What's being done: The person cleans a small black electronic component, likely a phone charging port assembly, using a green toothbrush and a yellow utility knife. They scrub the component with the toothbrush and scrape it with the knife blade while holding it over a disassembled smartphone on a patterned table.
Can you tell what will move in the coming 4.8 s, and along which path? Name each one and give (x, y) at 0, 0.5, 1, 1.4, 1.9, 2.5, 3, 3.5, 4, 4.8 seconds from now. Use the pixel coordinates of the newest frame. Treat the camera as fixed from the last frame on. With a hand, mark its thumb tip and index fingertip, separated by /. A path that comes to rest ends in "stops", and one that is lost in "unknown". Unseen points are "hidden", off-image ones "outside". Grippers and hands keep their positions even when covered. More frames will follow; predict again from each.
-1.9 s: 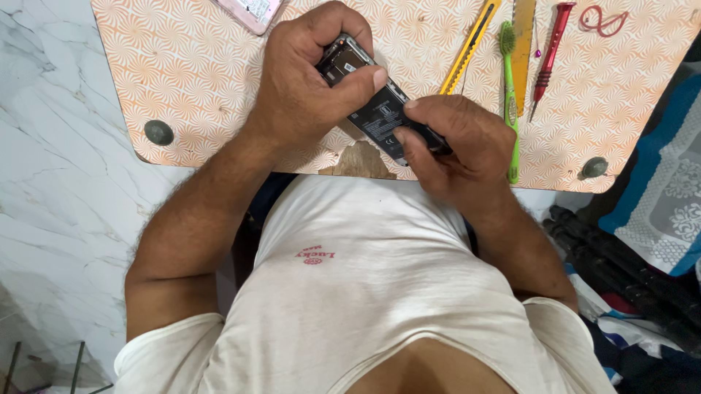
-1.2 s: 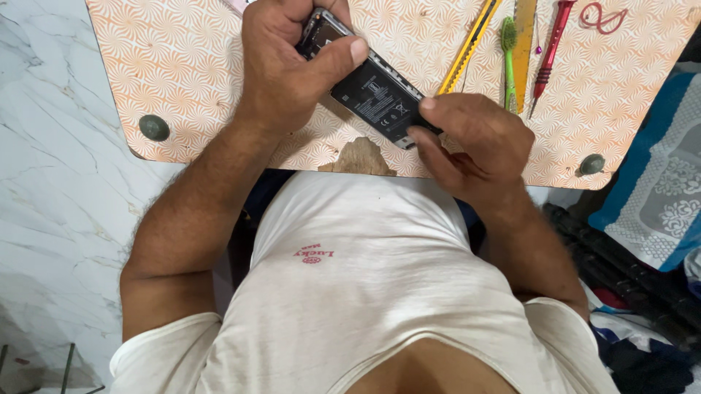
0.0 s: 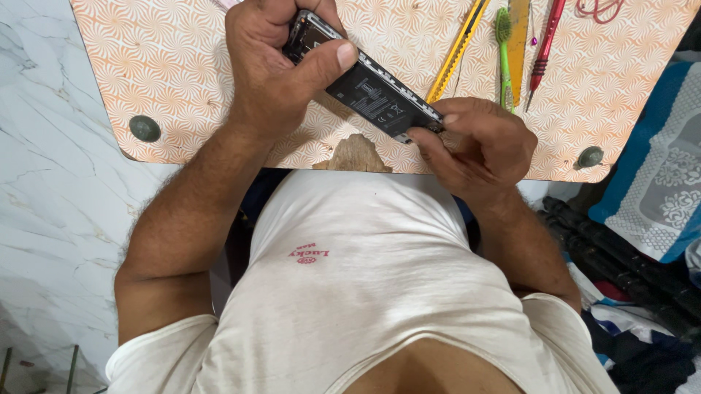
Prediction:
opened black smartphone with exposed battery: (361, 78) (364, 78) (357, 82) (356, 81) (353, 76) (356, 77) (352, 74) (383, 80) (305, 63) (376, 6)
left hand: (350, 44)/(333, 43) (354, 49)/(331, 45) (340, 59)/(332, 51) (343, 56)/(332, 50) (340, 51)/(333, 45) (343, 42)/(321, 26) (334, 37)/(313, 25) (376, 39)/(356, 19) (287, 22)/(274, 35) (385, 27)/outside
right hand: (414, 134)/(454, 120) (415, 125)/(432, 93) (410, 101)/(413, 90) (391, 83)/(393, 77) (379, 69)/(384, 66) (368, 36)/(377, 39) (374, 32)/(375, 33) (405, 35)/(408, 39) (347, 64)/(353, 54) (448, 68)/(428, 60)

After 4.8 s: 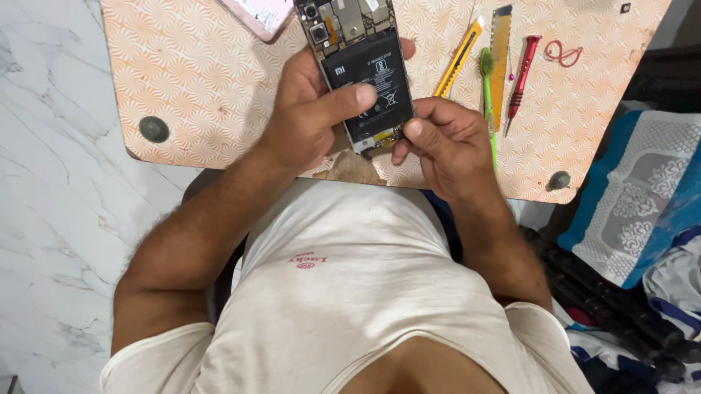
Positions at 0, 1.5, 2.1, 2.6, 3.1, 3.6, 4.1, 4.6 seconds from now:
opened black smartphone with exposed battery: (359, 68) (373, 80) (373, 79) (387, 76) (399, 74) stops
left hand: (366, 86)/(390, 48) (355, 39)/(388, 51) (368, 50)/(382, 49) (382, 78)/(391, 46) (385, 76)/(395, 45) (378, 59)/(398, 41) (372, 59)/(396, 40) (372, 57)/(397, 38)
right hand: (415, 123)/(399, 114) (501, 270)/(433, 247) outside/(507, 362) (473, 354)/(444, 371) (427, 87)/(444, 48) (426, 63)/(419, 47) (436, 65)/(420, 40) (421, 74)/(417, 50)

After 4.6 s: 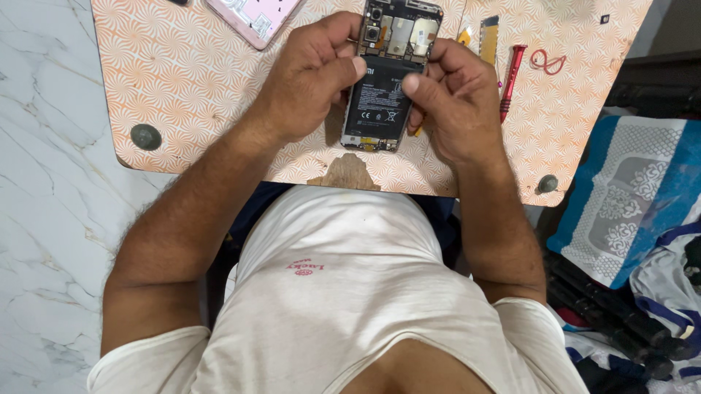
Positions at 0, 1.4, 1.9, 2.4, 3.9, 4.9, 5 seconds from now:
opened black smartphone with exposed battery: (388, 74) (377, 88) (389, 85) (393, 91) (378, 60) (368, 61) (369, 66)
left hand: (360, 62)/(384, 41) (385, 72)/(387, 49) (380, 70)/(380, 63) (383, 73)/(384, 67) (361, 36)/(360, 43) (362, 58)/(353, 14) (366, 61)/(358, 15)
right hand: (409, 76)/(404, 53) (410, 79)/(407, 93) (414, 68)/(402, 67) (414, 55)/(415, 55) (388, 148)/(397, 94) (400, 139)/(385, 95) (404, 144)/(383, 103)

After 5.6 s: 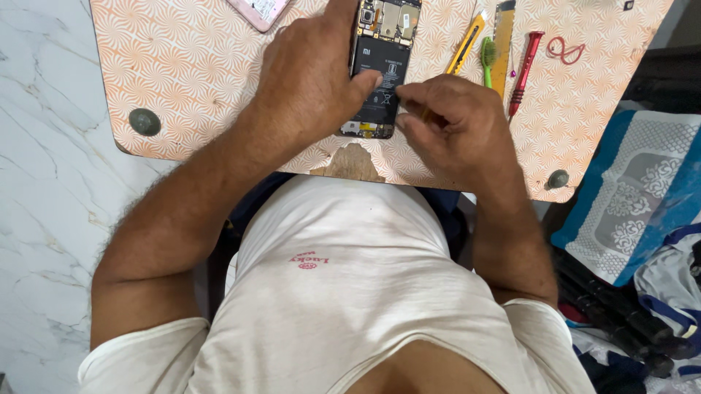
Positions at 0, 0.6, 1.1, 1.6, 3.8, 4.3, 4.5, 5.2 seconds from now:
small black phone component: hidden hidden hidden hidden hidden (401, 46) (398, 67) (403, 60)
left hand: (375, 78)/(355, 9) (376, 84)/(349, 31) (375, 82)/(355, 51) (371, 74)/(357, 55) (355, 54)/(342, 25) (374, 43)/(375, 10) (401, 51)/(402, 36) (382, 34)/(395, 38)
right hand: (401, 120)/(403, 90) (388, 116)/(393, 87) (408, 41)/(410, 21) outside outside (422, 58)/(416, 41) (421, 69)/(415, 54) (423, 75)/(421, 53)

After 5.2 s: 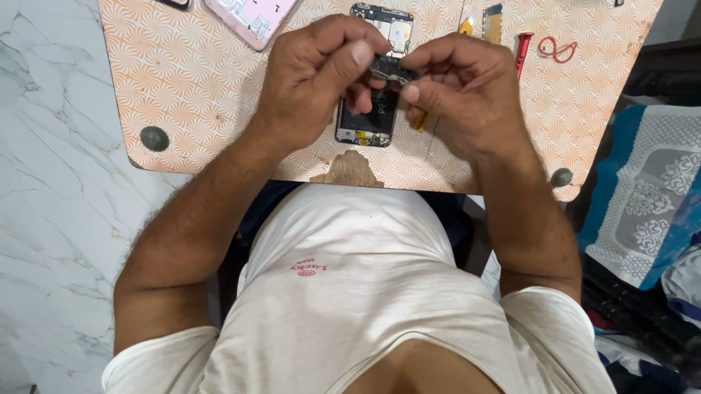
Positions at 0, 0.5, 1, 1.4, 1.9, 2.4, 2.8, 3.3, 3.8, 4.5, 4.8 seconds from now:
small black phone component: (390, 70) (392, 67) (394, 70) (394, 71) (408, 53) (419, 49) (411, 53) (410, 50) (410, 49) (421, 42) (425, 33)
green toothbrush: (484, 98) (484, 98) (484, 98) (484, 98) (484, 98) (485, 110) (532, 102) (482, 91) (483, 71) (465, 75) (496, 75)
left hand: (365, 47)/(380, 50) (364, 54)/(374, 51) (363, 65)/(373, 54) (363, 66)/(373, 55) (387, 61)/(396, 57) (412, 57)/(422, 42) (402, 63)/(407, 44) (400, 59)/(402, 41) (405, 53)/(410, 37) (402, 45)/(420, 32) (408, 42)/(410, 30)
right hand: (412, 84)/(408, 62) (416, 81)/(411, 59) (419, 90)/(414, 63) (419, 89)/(416, 67) (498, 76)/(507, 50) (476, 121)/(495, 115) (509, 105)/(534, 109) (467, 105)/(484, 91) (483, 76)/(486, 64) (480, 77)/(479, 68) (491, 83)/(496, 74)

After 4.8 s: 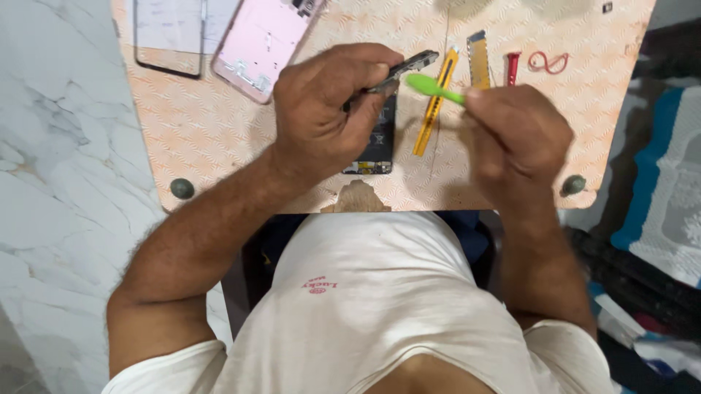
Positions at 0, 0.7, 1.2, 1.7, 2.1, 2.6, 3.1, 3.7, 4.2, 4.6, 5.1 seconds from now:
small black phone component: (396, 73) (401, 65) (399, 64) (400, 68) (399, 68) (394, 85) (397, 79) (398, 85) (394, 90) stops
green toothbrush: (469, 102) (452, 108) (451, 106) (437, 118) (433, 119) (480, 119) (452, 115) (479, 139) (379, 168) (376, 165) (465, 132)
left hand: (384, 81)/(380, 73) (389, 75)/(386, 70) (388, 78)/(384, 73) (389, 77)/(385, 72) (383, 80)/(383, 70) (396, 98)/(379, 88) (387, 94)/(381, 85) (394, 95)/(385, 85) (382, 94)/(385, 87) (382, 91)/(384, 84) (387, 95)/(381, 85)
right hand: (470, 108)/(469, 100) (450, 115)/(448, 110) (448, 112)/(457, 103) (440, 116)/(449, 111) (444, 116)/(446, 111) (478, 120)/(488, 118) (447, 118)/(455, 116) (462, 135)/(470, 125) (385, 168)/(387, 152) (381, 165)/(385, 148) (453, 127)/(467, 113)

